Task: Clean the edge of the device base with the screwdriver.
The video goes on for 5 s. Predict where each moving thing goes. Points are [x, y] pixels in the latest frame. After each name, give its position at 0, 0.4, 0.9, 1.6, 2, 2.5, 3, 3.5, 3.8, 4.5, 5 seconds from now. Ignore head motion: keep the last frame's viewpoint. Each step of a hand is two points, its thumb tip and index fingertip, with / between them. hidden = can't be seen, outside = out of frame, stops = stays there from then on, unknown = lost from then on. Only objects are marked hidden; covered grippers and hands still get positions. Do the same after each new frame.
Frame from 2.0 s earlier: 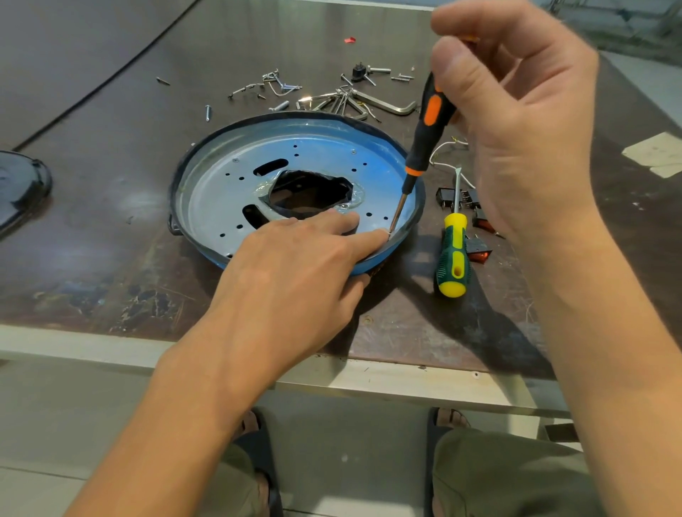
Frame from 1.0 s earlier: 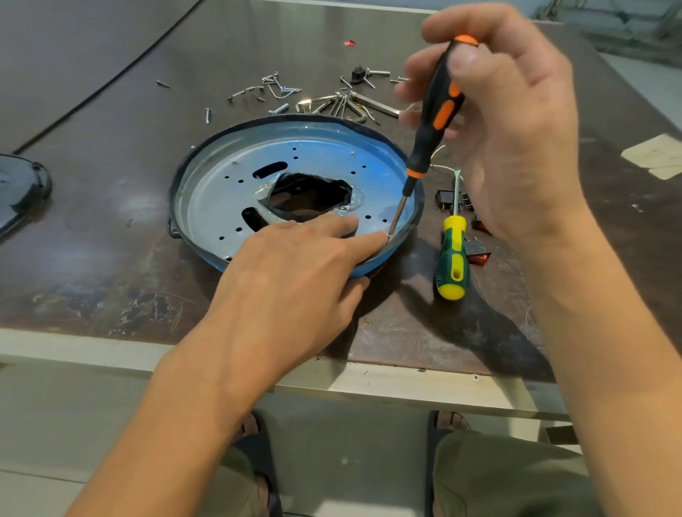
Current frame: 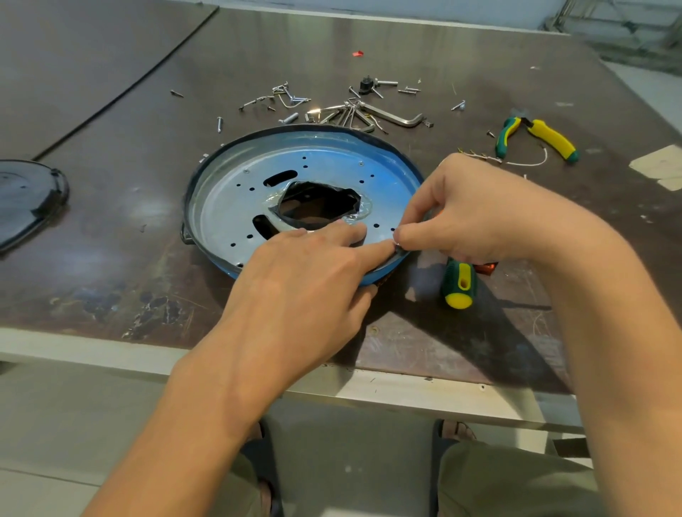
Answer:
round blue metal device base: [305, 207] [304, 208] [302, 208] [306, 207] [313, 208] [314, 206] [323, 203] stops
black and orange screwdriver: hidden hidden hidden [557, 230] [575, 241] [464, 223] [448, 244] [559, 213] [537, 137] [464, 158] [477, 154]
long silver screw: [397, 244] hidden hidden [522, 249] [543, 259] [543, 259] [543, 259] [543, 259] [543, 259] hidden hidden
left hand: [376, 281]/[391, 235] [377, 277]/[386, 236] [382, 274]/[387, 239] [392, 271]/[400, 236] [371, 285]/[395, 257] [288, 287]/[334, 282] [390, 275]/[379, 260] [444, 256]/[388, 270] [434, 261]/[408, 241] [432, 262]/[410, 243] [434, 252]/[409, 233]
right hand: [393, 233]/[398, 246] [388, 237]/[396, 241] [384, 237]/[397, 238] [523, 248]/[532, 253] [528, 241]/[528, 248] [438, 235]/[407, 231] [397, 267]/[387, 259] [590, 43]/[584, 99] [584, 22]/[609, 26] [459, 89]/[473, 92] [472, 89]/[497, 90]

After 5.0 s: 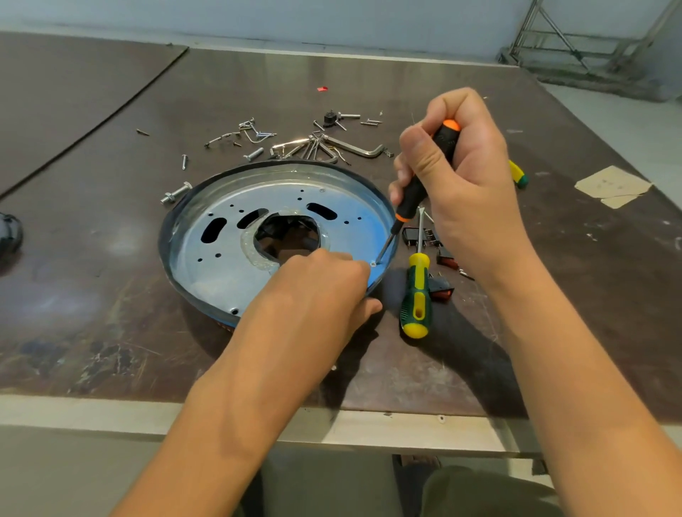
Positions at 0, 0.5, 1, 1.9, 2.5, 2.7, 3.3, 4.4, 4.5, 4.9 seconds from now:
black and orange screwdriver: [413, 193] [409, 197] [399, 199] [386, 200] [388, 195] [380, 201] [375, 195] [386, 192] stops
left hand: [386, 285]/[364, 266] [385, 294]/[351, 274] [387, 285]/[356, 262] [386, 290]/[355, 277] [389, 286]/[356, 280] [390, 290]/[357, 276] [387, 295]/[355, 281] [383, 292]/[361, 269] stops
right hand: [402, 135]/[424, 137] [395, 137]/[417, 139] [379, 142]/[398, 144] [364, 138]/[380, 116] [393, 126]/[389, 120] [350, 149]/[373, 123] [370, 150]/[370, 111] [390, 141]/[387, 109] [401, 139]/[390, 110] [401, 136]/[386, 119]

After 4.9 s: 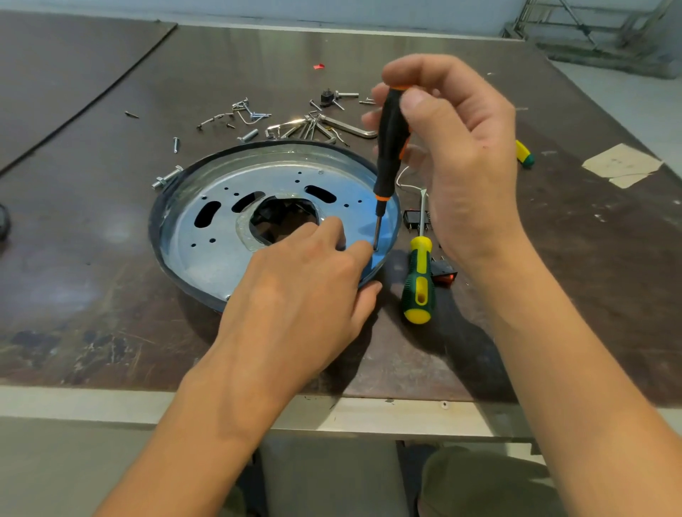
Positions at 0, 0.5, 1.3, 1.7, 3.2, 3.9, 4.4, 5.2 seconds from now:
right hand: [402, 108]/[386, 89] [383, 106]/[390, 87] [398, 114]/[383, 75] [403, 110]/[385, 76] [407, 109]/[397, 79] [393, 116]/[390, 81] [401, 119]/[391, 78] [399, 108]/[387, 73]

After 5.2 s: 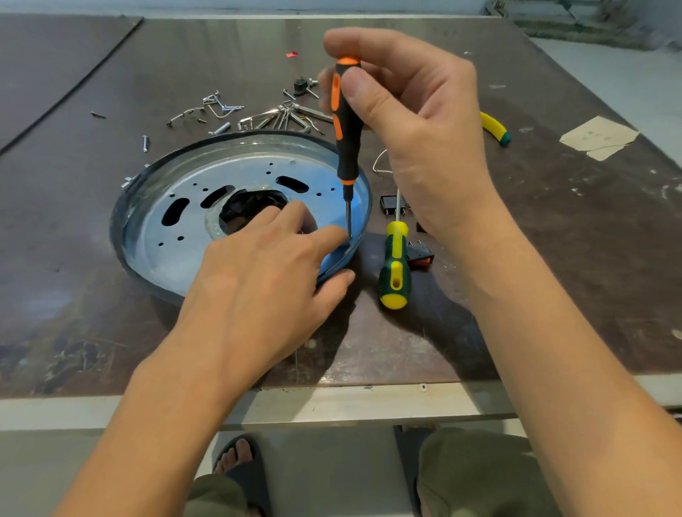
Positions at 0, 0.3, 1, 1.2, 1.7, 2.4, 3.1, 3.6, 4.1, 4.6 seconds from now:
right hand: [356, 88]/[342, 52] [341, 86]/[338, 61] [351, 77]/[344, 60] [361, 74]/[345, 60] [356, 81]/[352, 60] [343, 83]/[345, 61] [348, 85]/[350, 63] [375, 90]/[359, 54] [367, 87]/[356, 52] [370, 82]/[348, 60]

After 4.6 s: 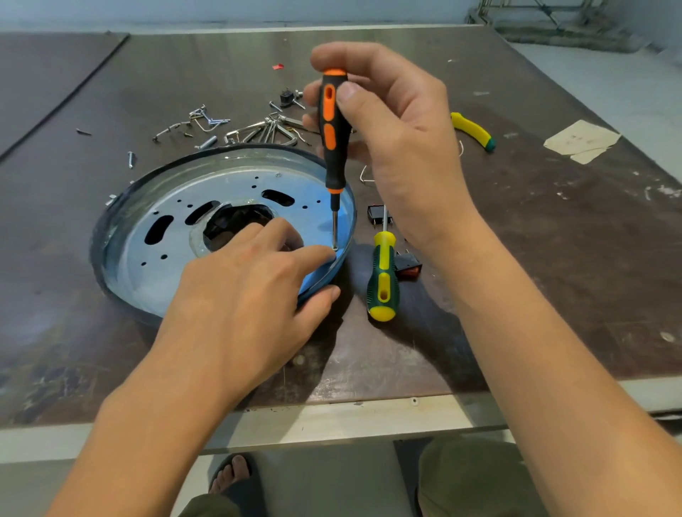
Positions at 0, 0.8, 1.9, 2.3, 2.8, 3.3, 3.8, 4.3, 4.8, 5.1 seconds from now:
black and orange screwdriver: [335, 162] [339, 164] [337, 166] [336, 164] [336, 165] [335, 162] [337, 163] [333, 166] [412, 132] [399, 187]
right hand: [347, 97]/[325, 76] [332, 93]/[326, 78] [325, 100]/[326, 78] [334, 101]/[335, 69] [318, 106]/[327, 74] [348, 102]/[336, 64] [349, 100]/[333, 68] [324, 96]/[323, 74] [429, 52]/[405, 39] [373, 196]/[376, 184]

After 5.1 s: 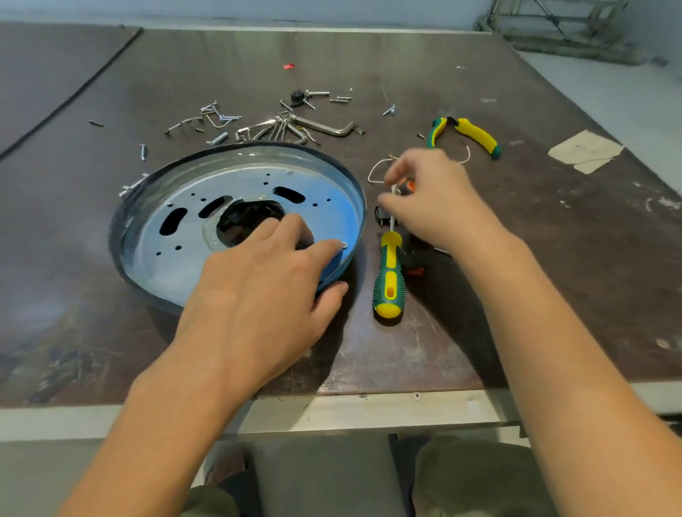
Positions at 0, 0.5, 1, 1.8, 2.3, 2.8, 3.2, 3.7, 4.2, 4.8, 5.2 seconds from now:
black and orange screwdriver: [407, 189] [411, 188] [417, 195] [417, 179] [391, 158] [380, 164] [365, 165] [353, 163] [349, 164] [348, 162] [354, 162]
green and yellow screwdriver: [390, 268] [396, 260] [328, 187] [110, 148] [150, 164] [145, 167] [147, 170] [166, 236] stops
left hand: [348, 278]/[335, 245] [353, 276]/[329, 243] [361, 252]/[335, 164] [199, 159]/[203, 162] [234, 180]/[214, 175] [234, 183]/[111, 123] [169, 140]/[103, 120] [142, 201]/[122, 192] [152, 204]/[133, 201] [203, 227]/[179, 214] [212, 235]/[178, 218]
right hand: [382, 197]/[385, 185] [391, 202]/[398, 168] [371, 135]/[379, 124] [396, 90]/[408, 95] [388, 104]/[402, 84] [373, 113]/[387, 89] [362, 90]/[364, 95] [369, 96]/[340, 71] [334, 111]/[331, 78] [359, 97]/[332, 81] [360, 97]/[340, 77]

